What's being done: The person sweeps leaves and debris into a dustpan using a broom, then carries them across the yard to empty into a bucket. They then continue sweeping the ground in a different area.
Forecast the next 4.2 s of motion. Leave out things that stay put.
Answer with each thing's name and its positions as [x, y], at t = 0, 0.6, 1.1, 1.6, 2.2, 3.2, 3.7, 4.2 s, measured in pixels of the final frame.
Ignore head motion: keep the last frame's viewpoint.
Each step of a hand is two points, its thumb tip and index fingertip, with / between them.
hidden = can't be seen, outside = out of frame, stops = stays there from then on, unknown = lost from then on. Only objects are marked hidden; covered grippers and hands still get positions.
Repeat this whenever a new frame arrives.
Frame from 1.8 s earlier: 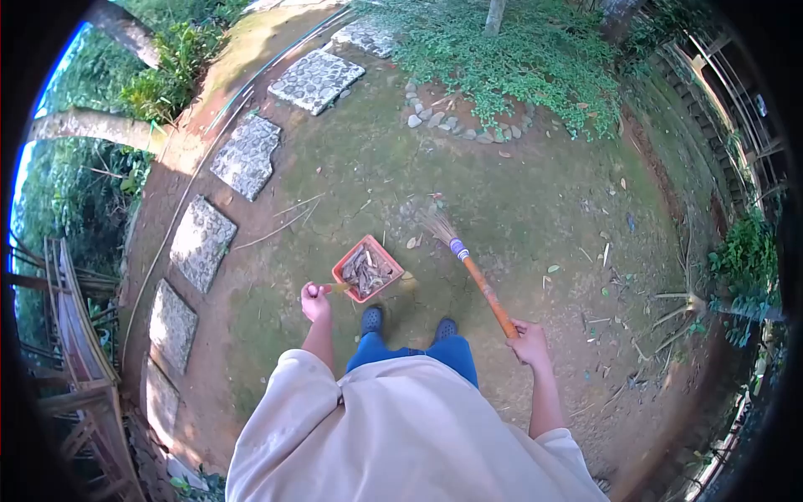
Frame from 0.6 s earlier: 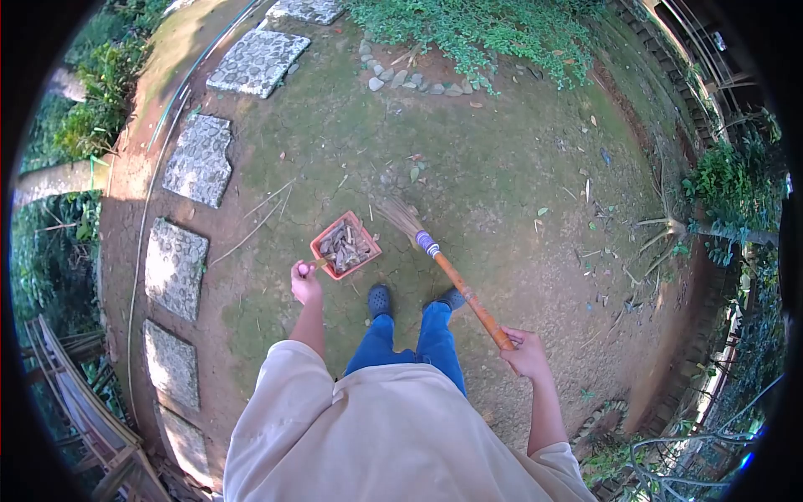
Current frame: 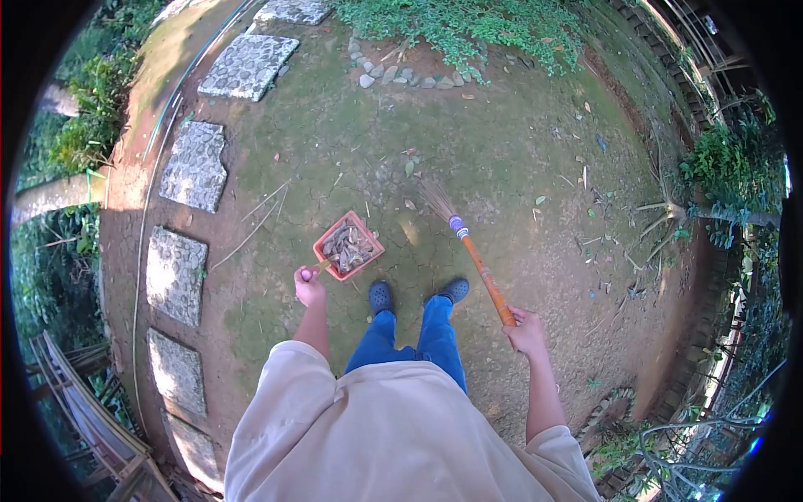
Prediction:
broom with bamboo handle: [469, 246] [440, 282] [471, 269] [443, 289] [443, 246] [442, 268] [431, 290] [441, 258]
orange long-handled dustpan: [348, 246] [347, 248] [350, 253] [349, 256] [345, 259] [339, 260] [341, 258] [344, 254]
left hand: [314, 274]/[305, 268] [313, 276]/[305, 270] [320, 280]/[310, 274] [320, 282]/[311, 275] [307, 281]/[297, 276] [313, 288]/[303, 285] [316, 287]/[305, 283] [309, 279]/[298, 276]
right hand: [504, 329]/[510, 307] [505, 364]/[503, 340] [508, 352]/[513, 330] [507, 368]/[506, 345] [493, 327]/[493, 302] [501, 348]/[500, 322] [496, 360]/[493, 337] [507, 344]/[503, 320]

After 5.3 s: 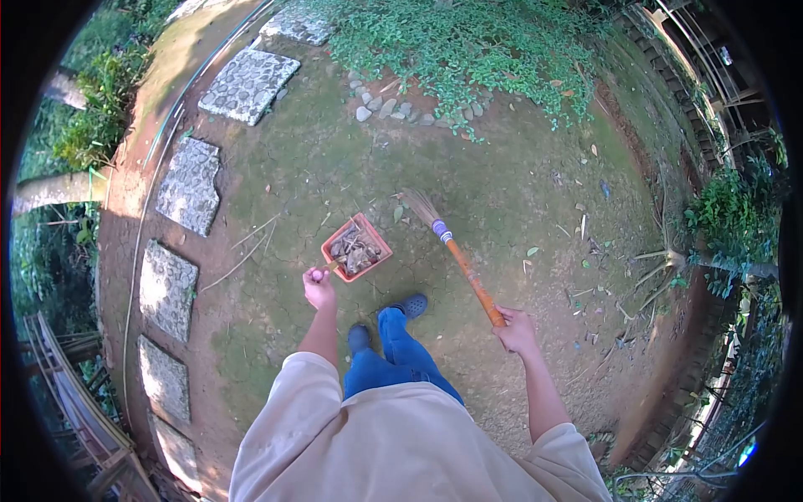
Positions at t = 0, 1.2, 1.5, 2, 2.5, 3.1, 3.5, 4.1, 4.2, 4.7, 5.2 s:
broom with bamboo handle: [455, 251] [447, 256] [423, 297] [436, 301] [408, 350] [410, 319] [395, 322] [391, 327] [391, 317] [405, 271] [414, 219]
orange long-handled dustpan: [355, 248] [343, 259] [341, 262] [339, 279] [336, 296] [324, 303] [316, 307] [309, 303] [307, 301] [315, 290] [322, 280]
left hand: [326, 271]/[315, 269] [314, 283]/[304, 279] [315, 282]/[305, 279] [314, 295]/[305, 290] [313, 307]/[304, 304] [302, 315]/[293, 310] [296, 315]/[287, 312] [289, 316]/[278, 313] [287, 315]/[276, 312] [294, 309]/[283, 308] [303, 304]/[292, 305]
right hand: [495, 331]/[498, 308] [490, 335]/[493, 310] [495, 364]/[491, 342] [484, 385]/[490, 359] [456, 416]/[458, 392] [457, 397]/[458, 373] [445, 388]/[445, 365] [454, 403]/[451, 379] [450, 396]/[445, 372] [432, 306]/[441, 286] [444, 235]/[448, 223]

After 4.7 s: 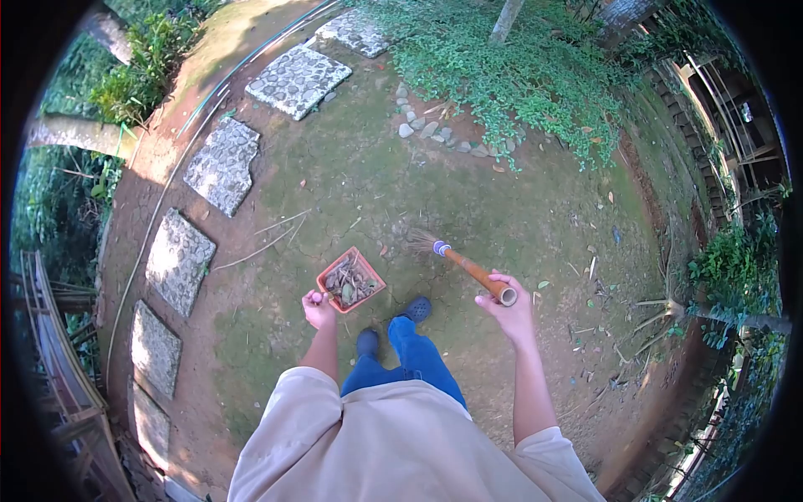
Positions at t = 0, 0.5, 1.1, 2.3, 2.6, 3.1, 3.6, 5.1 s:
broom with bamboo handle: [462, 261] [472, 220] [442, 235] [406, 300] [420, 299] [422, 276] [398, 307] [358, 220]
orange long-handled dustpan: [350, 280] [359, 272] [355, 272] [348, 300] [353, 306] [344, 315] [332, 317] [292, 285]
left hand: [326, 294]/[315, 292] [336, 291]/[325, 290] [334, 300]/[321, 302] [342, 339]/[333, 336] [338, 341]/[330, 339] [327, 354]/[318, 354] [323, 350]/[315, 353] [271, 323]/[272, 323]
right hand: [482, 294]/[490, 278] [496, 237]/[500, 228] [456, 263]/[456, 253] [441, 320]/[439, 312] [457, 322]/[458, 314] [445, 299]/[446, 290] [423, 330]/[420, 324] [400, 226]/[400, 217]

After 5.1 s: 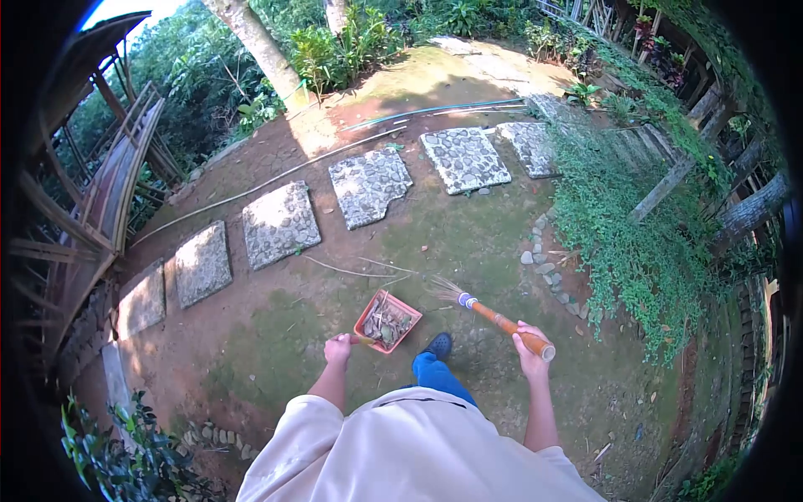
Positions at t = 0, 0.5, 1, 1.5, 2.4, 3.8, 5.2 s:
broom with bamboo handle: [489, 315] [502, 228] [483, 193] [446, 172] [421, 167] [558, 350] [663, 392]
orange long-handled dustpan: [385, 323] [387, 261] [387, 208] [379, 191] [383, 194] [506, 271] [603, 354]
left hand: [348, 337]/[346, 338] [347, 270]/[343, 275] [351, 208]/[349, 214] [357, 191]/[353, 196] [361, 194]/[356, 198] [480, 237]/[478, 242] [583, 346]/[579, 346]
right hand: [515, 337]/[519, 331] [524, 246]/[527, 239] [502, 211]/[505, 204] [454, 186]/[458, 181] [434, 183]/[438, 177] [549, 370]/[555, 372] [658, 408]/[662, 407]

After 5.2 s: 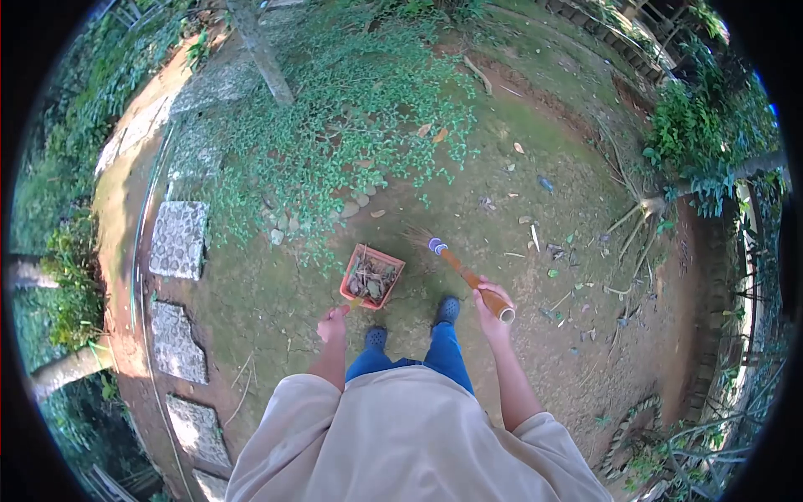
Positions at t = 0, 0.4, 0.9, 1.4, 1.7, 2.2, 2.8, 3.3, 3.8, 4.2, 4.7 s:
broom with bamboo handle: [460, 269] [445, 200] [450, 209] [463, 208] [464, 211] [469, 245] [519, 250] [588, 321] [627, 396] [641, 444] [640, 475]
orange long-handled dustpan: [371, 277] [383, 258] [380, 256] [380, 262] [382, 265] [387, 272] [409, 280] [460, 296] [554, 340] [606, 384] [644, 422]
left hand: [339, 311]/[340, 310] [364, 297]/[362, 300] [370, 299]/[362, 302] [373, 305]/[365, 307] [375, 307]/[366, 309] [380, 314]/[371, 316] [394, 321]/[384, 323] [433, 317]/[421, 314] [533, 335]/[524, 326] [604, 362]/[597, 359] [656, 395]/[652, 393]
right hand: [475, 293]/[480, 287] [462, 223]/[464, 216] [482, 226]/[482, 218] [496, 230]/[497, 223] [483, 237]/[483, 230] [513, 260]/[513, 251] [547, 271]/[551, 263] [597, 348]/[603, 344] [626, 414]/[630, 414] [637, 454]/[640, 454] [633, 486]/[634, 488]

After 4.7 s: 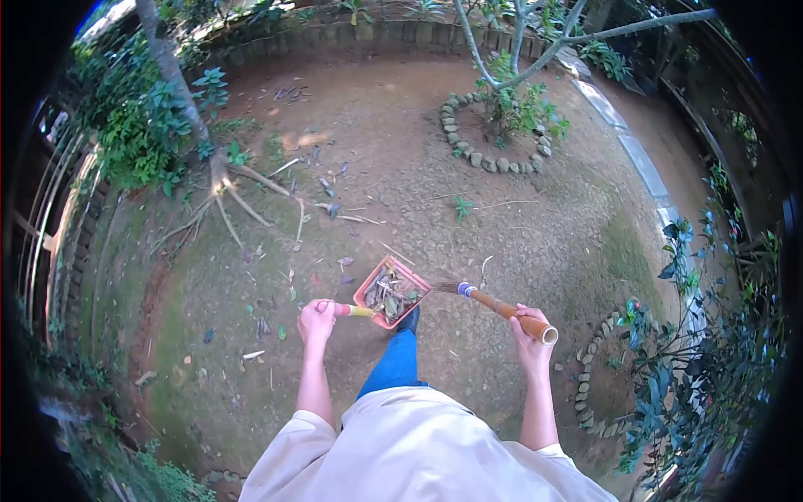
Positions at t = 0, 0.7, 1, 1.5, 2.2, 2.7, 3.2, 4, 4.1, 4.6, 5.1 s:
broom with bamboo handle: [492, 304] [559, 213] [589, 203] [648, 188] [671, 161] [676, 152] [685, 142] [673, 140] [671, 142] [658, 139] [654, 144]
orange long-handled dustpan: [390, 292] [479, 186] [519, 177] [589, 158] [635, 138] [645, 137] [658, 127] [643, 118] [641, 121] [628, 136] [615, 150]
left hand: [330, 303]/[330, 305] [444, 163]/[439, 167] [490, 147]/[486, 150] [571, 123]/[562, 125] [632, 116]/[625, 111] [640, 114]/[634, 110] [648, 109]/[644, 105] [634, 111]/[633, 108] [633, 114]/[632, 111] [622, 135]/[621, 132] [612, 153]/[610, 149]
right hand: [513, 320]/[518, 315] [571, 230]/[576, 229] [597, 217]/[602, 215] [650, 198]/[654, 197] [673, 167]/[676, 167] [679, 157]/[681, 157] [688, 147]/[690, 146] [676, 143]/[677, 143] [674, 145]/[675, 145] [660, 145]/[662, 143] [661, 150]/[661, 149]

